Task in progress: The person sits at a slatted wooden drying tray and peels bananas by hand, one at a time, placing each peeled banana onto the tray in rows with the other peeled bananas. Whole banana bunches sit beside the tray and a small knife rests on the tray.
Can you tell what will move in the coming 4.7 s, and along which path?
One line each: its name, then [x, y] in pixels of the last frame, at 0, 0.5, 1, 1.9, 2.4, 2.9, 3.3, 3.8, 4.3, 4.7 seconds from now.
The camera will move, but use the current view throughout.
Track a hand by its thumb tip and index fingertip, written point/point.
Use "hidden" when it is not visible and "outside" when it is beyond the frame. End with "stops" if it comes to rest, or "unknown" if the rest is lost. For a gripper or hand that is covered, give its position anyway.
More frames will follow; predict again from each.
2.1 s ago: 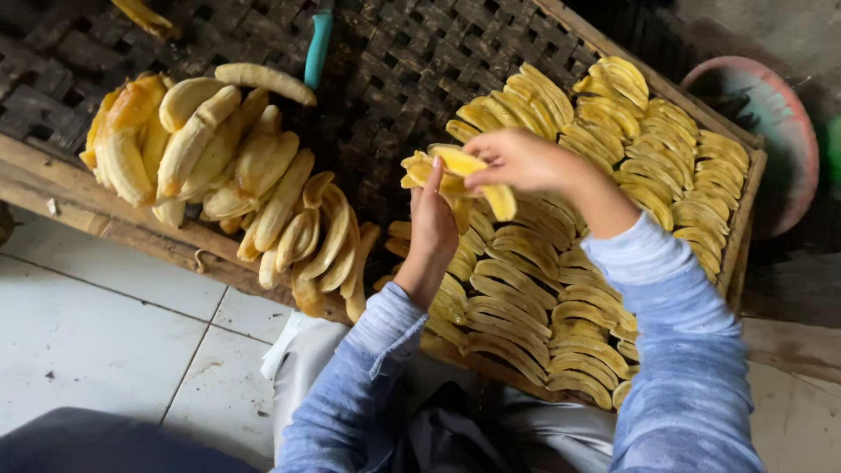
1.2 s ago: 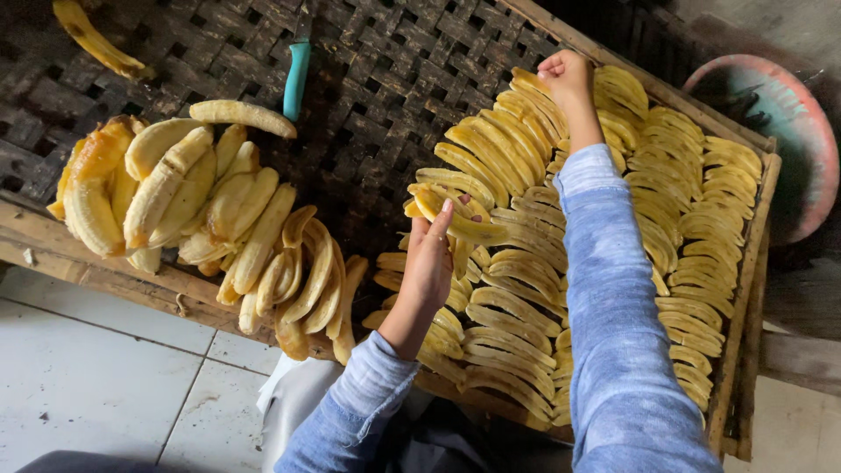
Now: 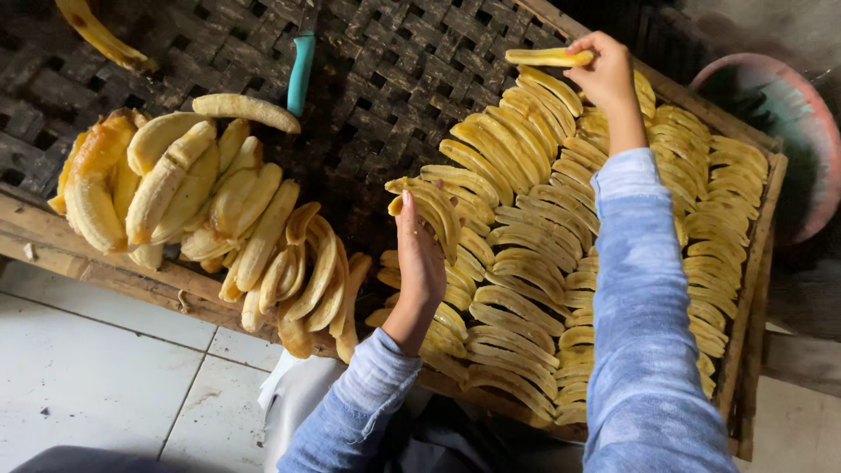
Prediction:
handful of banana slices: [431, 208] [435, 212] [434, 212] [438, 206] [444, 223] [438, 220] [437, 193] [584, 33] [562, 51] [562, 51]
yellow banana slice: [549, 56] [541, 67] [536, 62] [554, 78] [554, 78] [554, 78] [554, 78] [554, 78] hidden hidden
yellow banana slice: hidden hidden hidden hidden [573, 47] [549, 57] [559, 58] [559, 58] hidden hidden
left hand: [405, 196]/[426, 184] [411, 203]/[424, 190] [411, 205]/[422, 192] [416, 203]/[431, 187] [423, 208]/[430, 188] [410, 208]/[417, 186] [412, 200]/[413, 175] [445, 215]/[444, 191] [491, 225]/[474, 194] [376, 327]/[352, 298]
right hand: [554, 61]/[562, 39] [559, 54]/[573, 36] [534, 71]/[530, 43] [446, 199]/[440, 184] [569, 23]/[557, 29] [554, 33]/[558, 23] [443, 197]/[435, 196] [584, 5]/[573, 0] [590, 50]/outside [515, 103]/[507, 67]

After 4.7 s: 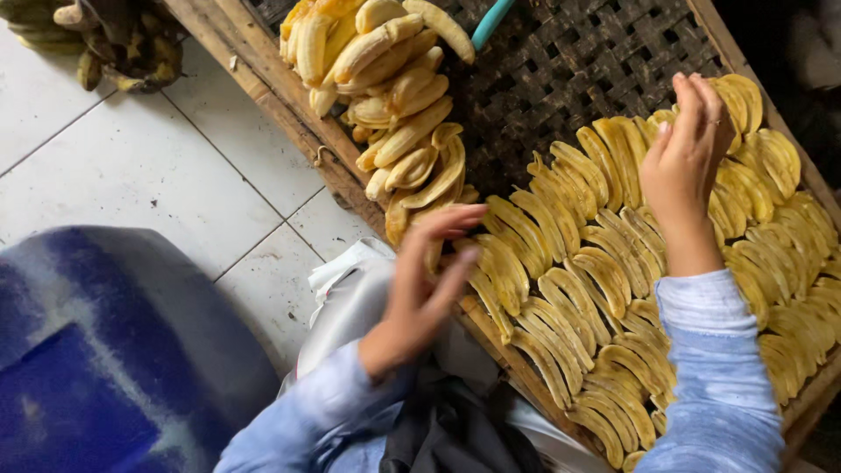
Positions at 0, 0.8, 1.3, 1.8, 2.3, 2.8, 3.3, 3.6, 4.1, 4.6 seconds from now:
blue plastic jerrycan: [112, 368] [112, 368] [93, 351] [90, 288] [91, 257] [150, 226] [122, 199] [257, 274] stops
left hand: [458, 263]/[453, 224] [149, 402]/[164, 399] [124, 418]/[140, 416] [29, 416]/[20, 433] [207, 225]/[190, 208] [214, 224]/[217, 211] [253, 228]/[259, 204] [296, 145]/[299, 125] outside [402, 76]/[422, 61]
right hand: [668, 127]/[683, 87] [612, 176]/[635, 140] [555, 160]/[578, 120] [537, 151]/[561, 110] [602, 80]/[640, 36] [721, 196]/[786, 171] outside outside outside [536, 431]/[574, 455]

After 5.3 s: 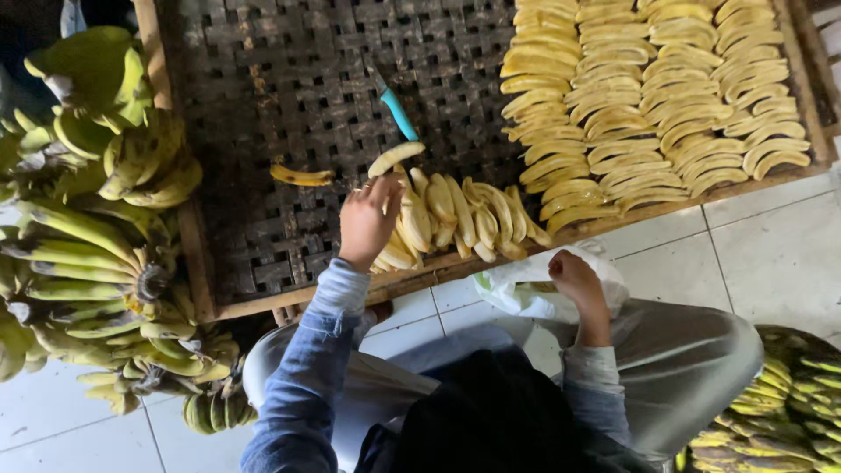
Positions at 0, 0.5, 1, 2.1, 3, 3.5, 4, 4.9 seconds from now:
white plastic bag: [545, 285] [545, 285] [547, 276] [619, 251] stops
curved pale banana slice: hidden hidden hidden hidden [499, 187] [460, 121] [464, 125] [471, 119]
left hand: [397, 191]/[395, 181] [369, 177]/[361, 171] [396, 171]/[389, 162] [448, 201]/[446, 193] [451, 183]/[448, 175] [438, 178]/[436, 170] stops
right hand: [550, 265]/[551, 261] [486, 225]/[486, 214] [587, 246]/[613, 213] [584, 195]/[595, 183] [498, 190]/[505, 173] [441, 117]/[439, 115] [458, 141]/[459, 130] [462, 208]/[475, 194]

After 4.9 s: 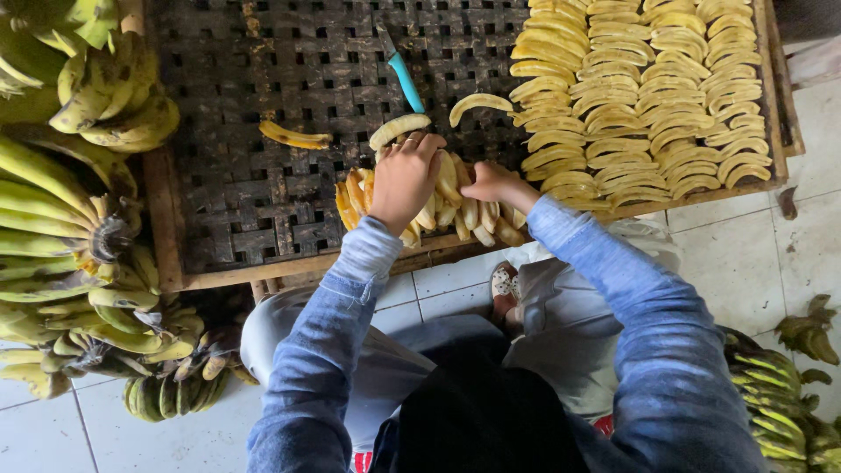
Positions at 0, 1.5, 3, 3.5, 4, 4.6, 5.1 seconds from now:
yellow banana slice: [465, 181] [481, 81] stops
yellow banana slice: hidden hidden hidden hidden [468, 169] [457, 66] [474, 66]
left hand: [440, 151]/[439, 143] [442, 162]/[438, 151] [434, 159]/[429, 152] [438, 158]/[434, 151] [438, 159]/[433, 148] [436, 163]/[432, 152] [436, 174]/[432, 164]
right hand: [453, 191]/[466, 179] [459, 81]/[456, 77] [453, 170]/[459, 160] [455, 169]/[455, 155] [453, 175]/[447, 161] [463, 77]/[460, 63] [481, 54]/[473, 41]

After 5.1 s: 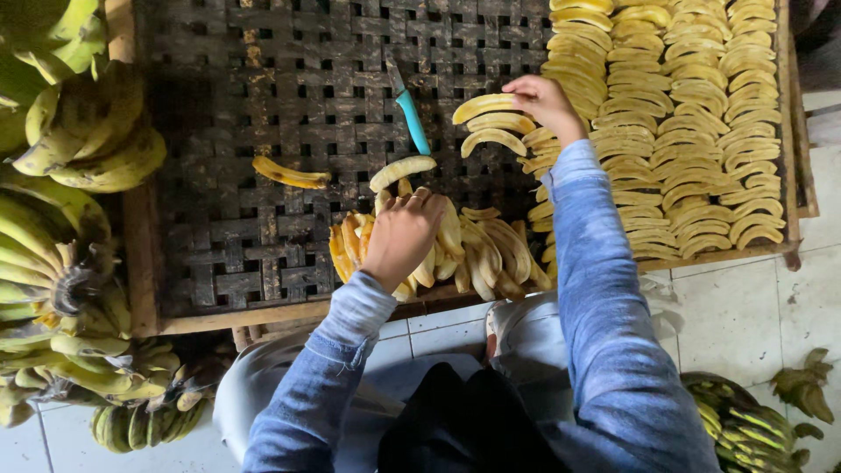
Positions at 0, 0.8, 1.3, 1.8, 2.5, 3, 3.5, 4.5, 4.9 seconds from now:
yellow banana slice: hidden hidden [509, 223] [491, 80] [476, 94] [490, 93] stops
yellow banana slice: hidden hidden hidden hidden hidden [516, 239] [517, 156] [490, 78] [497, 78]
left hand: [440, 212]/[436, 202] [440, 211]/[436, 201] [447, 211]/[443, 196] [443, 220]/[447, 205] [435, 227]/[451, 206] [449, 235]/[454, 221] [449, 232]/[455, 219] [444, 233]/[455, 215] [442, 225]/[450, 209]
right hand: [495, 90]/[487, 76] [494, 214]/[497, 201] [511, 237]/[507, 215] [477, 71]/[476, 66] [463, 78]/[463, 70] [505, 227]/[512, 216] [506, 151]/[504, 154] [505, 61]/[492, 49] [498, 235]/[503, 227]

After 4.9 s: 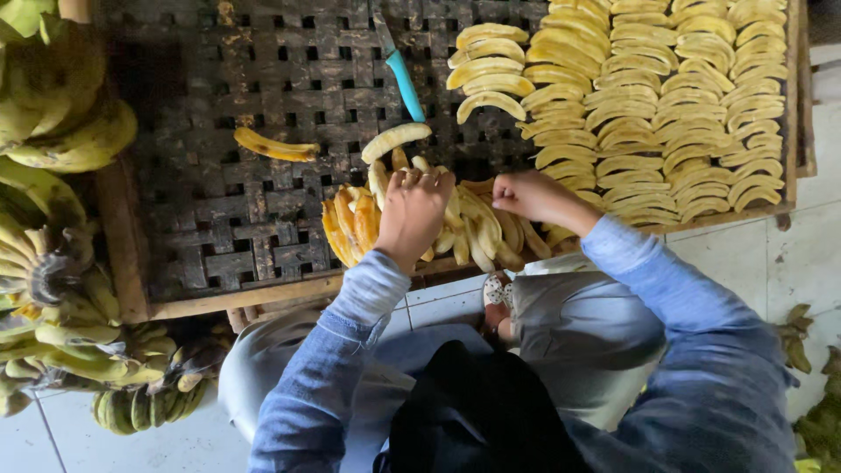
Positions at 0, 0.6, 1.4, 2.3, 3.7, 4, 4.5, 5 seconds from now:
curved pale banana slice: hidden [479, 198] [486, 128] [482, 100] [493, 115] stops
small pale banana piece: hidden hidden hidden [479, 116] [291, 81] stops
yellow banana slice: hidden hidden hidden hidden hidden [479, 191] [499, 146] [500, 152]
left hand: [436, 195]/[444, 178] [444, 194]/[448, 180] [443, 199]/[448, 184] [447, 199]/[455, 179] [432, 143]/[424, 127] [449, 152]/[447, 141] [447, 156]/[444, 145] [450, 162]/[447, 154]
right hand: [493, 203]/[499, 195] [473, 212]/[484, 195] [471, 130]/[468, 118] [487, 118]/[504, 104] [477, 168]/[481, 150] [476, 201]/[481, 181] [526, 155]/[514, 135] [507, 157]/[511, 141]

